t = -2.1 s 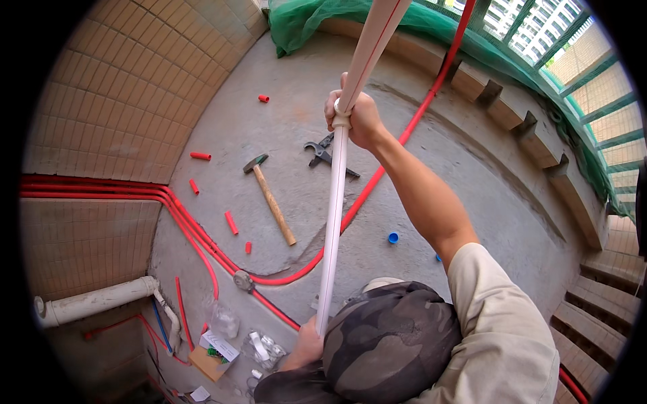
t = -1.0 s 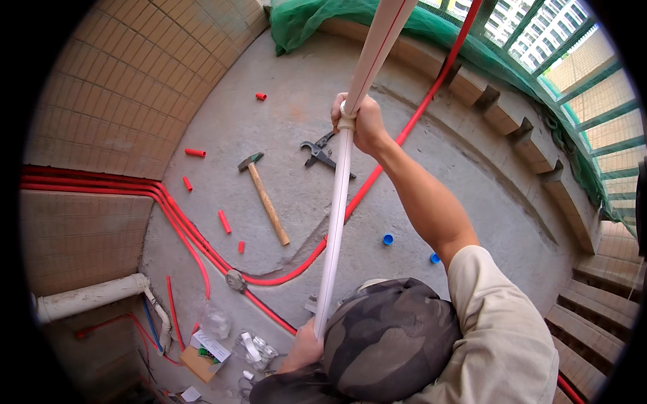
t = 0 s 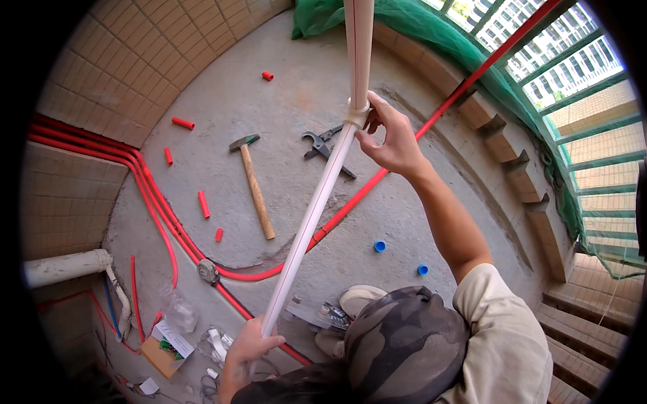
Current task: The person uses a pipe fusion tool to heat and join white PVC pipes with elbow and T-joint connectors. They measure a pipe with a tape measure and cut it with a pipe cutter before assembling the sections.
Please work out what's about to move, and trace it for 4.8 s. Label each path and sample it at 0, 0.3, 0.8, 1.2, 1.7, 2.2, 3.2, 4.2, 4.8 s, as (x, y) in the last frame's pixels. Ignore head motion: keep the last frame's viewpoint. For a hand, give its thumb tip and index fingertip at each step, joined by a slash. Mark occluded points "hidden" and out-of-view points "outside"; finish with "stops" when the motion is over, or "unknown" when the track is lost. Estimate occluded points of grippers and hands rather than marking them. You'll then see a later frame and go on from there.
long white pipe with elbow joint: (306, 232) (306, 237) (290, 264) (270, 282) (252, 292) (296, 285) (259, 313) (257, 241) (299, 245)
pipe fusion tool with red handle: (329, 314) (329, 314) (329, 314) (329, 314) (329, 314) (329, 314) (329, 314) (325, 314) (385, 297)
left hand: (284, 341)/(271, 337) (284, 343)/(273, 337) (277, 348)/(268, 339) (262, 335)/(253, 326) (245, 335)/(238, 338) (306, 358)/(302, 354) (259, 365)/(255, 363) (239, 324)/(231, 329) (289, 303)/(275, 306)
right hand: (361, 134)/(363, 93) (358, 136)/(355, 105) (355, 136)/(350, 102) (370, 170)/(362, 144) (367, 305)/(371, 301) (356, 290)/(355, 263) (439, 227)/(453, 202) (357, 344)/(357, 329) (393, 339)/(388, 331)

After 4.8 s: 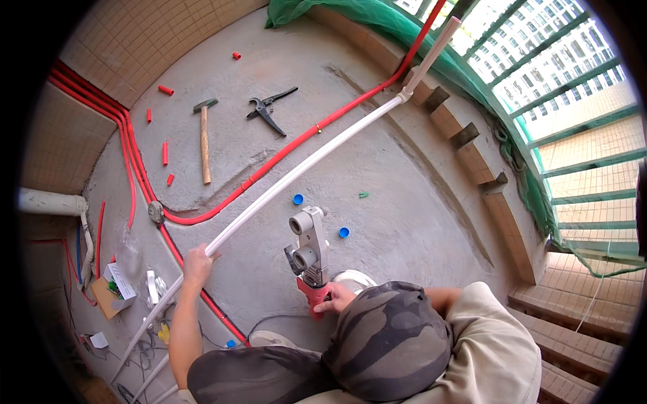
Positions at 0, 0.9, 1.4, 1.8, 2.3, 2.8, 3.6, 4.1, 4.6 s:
long white pipe with elbow joint: (248, 214) (256, 230) (218, 265) stops
pipe fusion tool with red handle: (311, 265) (299, 269) (337, 260) (358, 248) (373, 219) (334, 260) (311, 248) (302, 250) (316, 270)
clear bag of white pipe fittings: (155, 289) (155, 289) (155, 289) (155, 289) (155, 289) (155, 289) (153, 264) stops
yellow power socket with grey cable: (164, 332) (164, 332) (164, 332) (164, 332) (164, 332) (164, 332) (164, 332) (171, 330) (196, 368)
left hand: (217, 255)/(205, 255) (252, 246)/(237, 242) (288, 236)/(292, 220) (310, 220)/(307, 202) (320, 200)/(314, 195) (277, 269)/(275, 267) (166, 249)/(164, 249) (159, 325)/(151, 332) (185, 366)/(185, 369)
right hand: (315, 311)/(310, 301) (309, 310)/(303, 300) (332, 308)/(325, 296) (342, 294)/(337, 284) (352, 289)/(346, 277) (339, 305)/(332, 298) (347, 309)/(342, 307) stops

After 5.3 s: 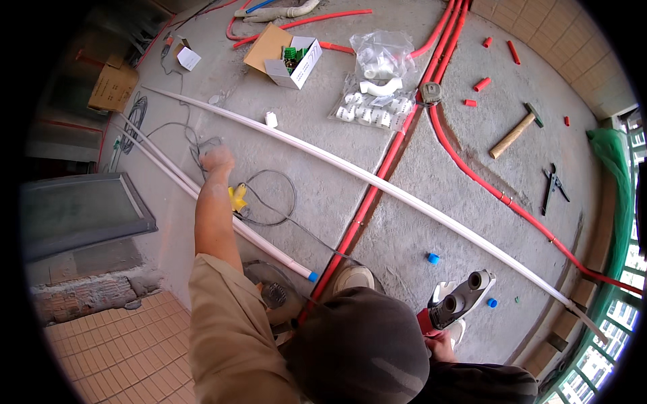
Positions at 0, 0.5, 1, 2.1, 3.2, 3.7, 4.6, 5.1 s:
long white pipe with elbow joint: (369, 178) (369, 178) (402, 199) (378, 180) stops
pipe fusion tool with red handle: (445, 308) (443, 307) (489, 311) (467, 316) (465, 324) (464, 323) (457, 310) (457, 310)
small white pipe fitting: (271, 119) (302, 96) (336, 72) stops
left hand: (232, 150)/(223, 148) (306, 107)/(300, 84) (370, 185)/(377, 170) (413, 338)/(419, 322) (373, 339)/(375, 330) (378, 332)/(378, 324) (391, 318)/(383, 312) (410, 284)/(398, 280)
right hand: (418, 338)/(420, 331) (410, 341)/(412, 336) (411, 335)/(414, 327) (421, 329)/(422, 325) (465, 328)/(463, 326) (468, 320)/(466, 319) (497, 299)/(495, 302) (456, 344)/(453, 346)

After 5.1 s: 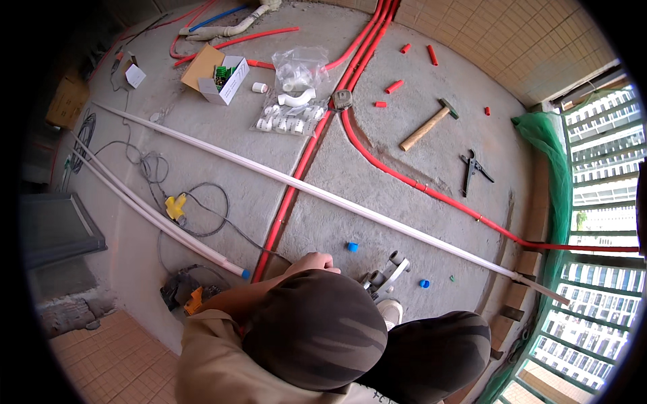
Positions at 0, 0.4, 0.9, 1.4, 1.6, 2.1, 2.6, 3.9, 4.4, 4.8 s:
blue pipe cap: (352, 246) (352, 246) (352, 246) (352, 246) (352, 246) (352, 246) (352, 246) (359, 184) stops
blue pipe cap: (425, 284) (425, 284) (425, 284) (425, 284) (425, 284) (425, 284) (425, 284) (436, 244) (430, 219) (428, 220)
left hand: (338, 273)/(327, 272) (343, 274)/(336, 272) (332, 242)/(321, 237) (337, 274)/(332, 269) (320, 279)/(315, 275) (339, 310)/(327, 304) (334, 277)/(334, 264) (357, 191)/(352, 186) (223, 246)/(205, 241) (202, 232)/(186, 225)
right hand: (399, 327)/(396, 331) (359, 323)/(357, 327) (348, 323)/(346, 325) (380, 322)/(378, 325) (393, 321)/(391, 324) (438, 279)/(437, 283) (461, 252)/(459, 256) (432, 248)/(438, 242) (427, 219)/(431, 205) (441, 222)/(448, 209)

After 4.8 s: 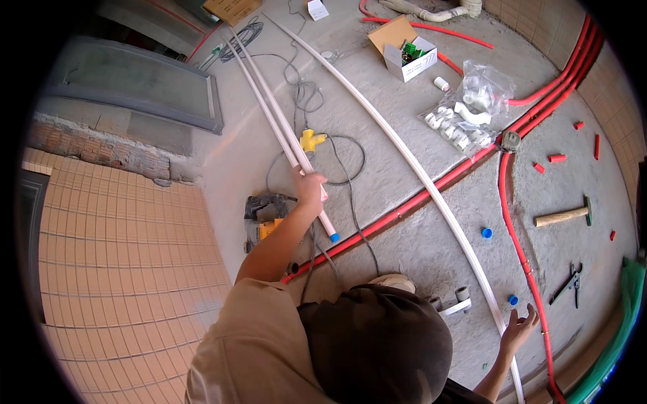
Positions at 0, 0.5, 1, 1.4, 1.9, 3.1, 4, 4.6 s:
white pipe with open end: (278, 111) (406, 143) (458, 206) (433, 180) (457, 211) (447, 170) stops
grey tape measure: (510, 141) (510, 141) (510, 141) (510, 141) (510, 141) (510, 141) (537, 216) (495, 278)
left hand: (325, 176)/(313, 161) (502, 237)/(508, 239) (430, 206)/(441, 187) (452, 218)/(453, 206) (451, 210)/(454, 200) (469, 191)/(475, 174) (522, 216)/(540, 199) (475, 278)/(508, 273)
right hand: (517, 312)/(530, 306) (514, 271)/(528, 246) (521, 288)/(516, 286) (520, 324)/(522, 322) (507, 326)/(503, 325) (552, 299)/(568, 296) (525, 294)/(526, 287) (492, 290)/(504, 287)

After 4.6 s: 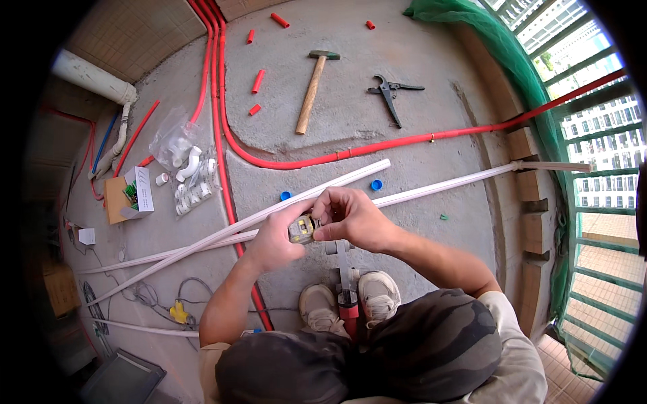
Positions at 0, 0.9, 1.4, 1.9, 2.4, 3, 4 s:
white pipe with open end: (222, 233) (214, 236) (222, 233) (224, 233) (225, 227) (301, 214) (304, 217)
grey tape measure: (302, 228) (258, 223) (226, 227) (219, 239) (208, 241) (229, 222) (238, 232)
black pipe cutter: (386, 90) (386, 90) (386, 90) (387, 92) (404, 97) (421, 163) (426, 171)
left hand: (302, 244)/(314, 201) (274, 222)/(256, 218) (234, 226)/(230, 228) (235, 235)/(229, 237) (226, 231)/(221, 233) (257, 209)/(252, 218) (264, 219)/(258, 228)
right hand: (317, 232)/(320, 217) (391, 170)/(396, 161) (393, 161)/(395, 161) (394, 117)/(404, 86) (419, 115)/(423, 114) (401, 154)/(384, 147) (411, 157)/(402, 158)

